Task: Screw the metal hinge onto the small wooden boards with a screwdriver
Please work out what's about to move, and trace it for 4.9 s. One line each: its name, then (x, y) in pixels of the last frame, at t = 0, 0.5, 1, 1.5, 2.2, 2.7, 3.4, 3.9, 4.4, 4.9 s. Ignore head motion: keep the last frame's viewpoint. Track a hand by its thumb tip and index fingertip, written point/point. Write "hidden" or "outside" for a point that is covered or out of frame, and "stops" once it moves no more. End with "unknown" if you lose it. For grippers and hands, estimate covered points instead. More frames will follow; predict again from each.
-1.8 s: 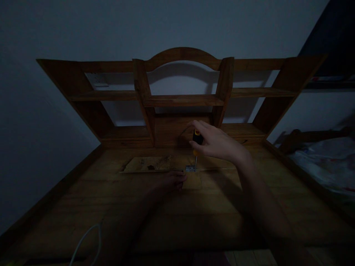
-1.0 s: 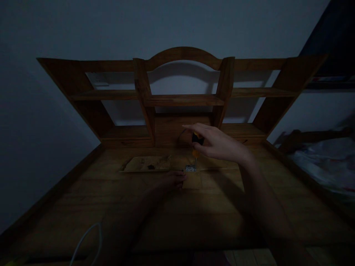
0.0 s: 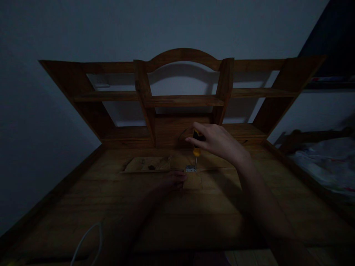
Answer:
right hand: (191, 141)/(193, 134) (192, 141)/(186, 130) (200, 143)/(186, 131) (194, 143)/(194, 136) (195, 144)/(185, 134) (194, 143)/(189, 132) (196, 144)/(192, 138) (193, 142)/(191, 133) (189, 139)/(192, 132) (196, 145)/(192, 132)

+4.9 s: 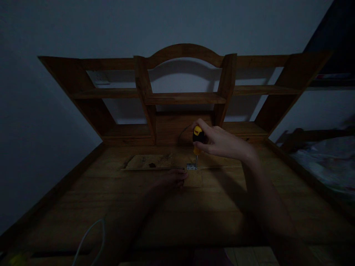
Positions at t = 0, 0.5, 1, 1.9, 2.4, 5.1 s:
black and yellow screwdriver: (197, 146) (202, 145) (210, 149) (208, 149) (208, 151) (205, 148)
right hand: (197, 143)/(193, 130) (198, 141)/(203, 133) (214, 150)/(209, 143) (206, 148)/(208, 140) (209, 151)/(210, 143) (208, 148)/(210, 142)

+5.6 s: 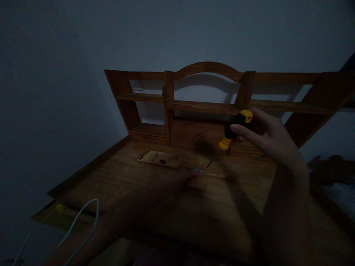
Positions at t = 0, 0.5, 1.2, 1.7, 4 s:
black and yellow screwdriver: (229, 137) (252, 129) (243, 153) (270, 200) (354, 251)
wooden boards joined by a metal hinge: (197, 171) (197, 171) (197, 171) (212, 172) (289, 185)
right hand: (233, 128)/(237, 124) (256, 116)/(270, 113) (245, 157)/(238, 153) (268, 205)/(257, 188) outside

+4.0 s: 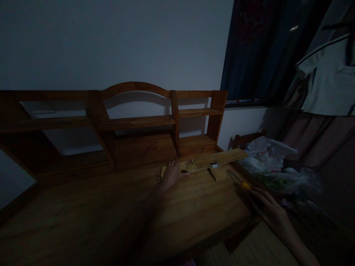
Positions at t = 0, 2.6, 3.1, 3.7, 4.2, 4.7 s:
black and yellow screwdriver: (248, 188) (234, 185) (242, 181) (245, 183) (245, 182) (252, 183)
wooden boards joined by a metal hinge: (212, 166) (202, 166) (203, 164) (213, 165) (193, 172) (173, 180)
left hand: (188, 174)/(182, 164) (149, 178)/(153, 181) (172, 175)/(173, 167) (205, 173)/(198, 158) unknown
right hand: (256, 204)/(250, 192) (190, 226)/(195, 234) (241, 191)/(240, 187) (249, 189)/(249, 182) (249, 189)/(246, 184) (260, 195)/(253, 183)

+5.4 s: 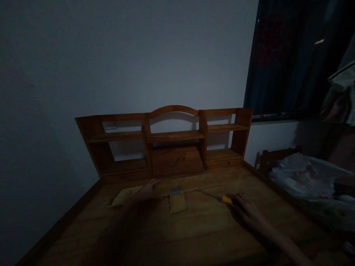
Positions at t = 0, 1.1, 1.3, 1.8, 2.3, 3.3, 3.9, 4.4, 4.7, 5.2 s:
black and yellow screwdriver: (229, 201) (218, 192) (218, 192) (218, 192) (203, 182) (168, 159) (169, 160) (169, 160) (169, 160) (166, 160)
left hand: (162, 198)/(162, 181) (170, 189)/(174, 188) (171, 191)/(176, 188) (171, 193)/(177, 189) (170, 191)/(174, 189) (169, 190)/(172, 190) stops
right hand: (235, 205)/(229, 198) (193, 188)/(189, 187) (189, 193)/(184, 189) unknown

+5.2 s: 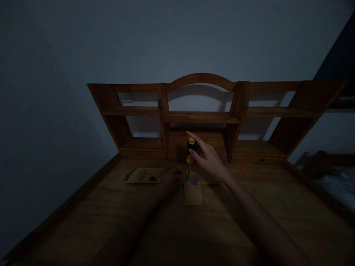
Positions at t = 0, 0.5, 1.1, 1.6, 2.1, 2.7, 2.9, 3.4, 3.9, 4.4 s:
left hand: (184, 179)/(187, 178) (183, 179)/(187, 178) (184, 178)/(187, 177) (181, 149)/(184, 139) (190, 142)/(194, 136) (195, 140)/(197, 134) (192, 144)/(196, 135) (193, 142)/(197, 137) (194, 142)/(197, 135) (201, 144)/(198, 135)
right hand: (193, 151)/(188, 133) (189, 150)/(187, 136) (190, 152)/(189, 136) (188, 152)/(189, 136) (197, 150)/(200, 136) (215, 186)/(211, 175) (215, 187)/(211, 178) stops

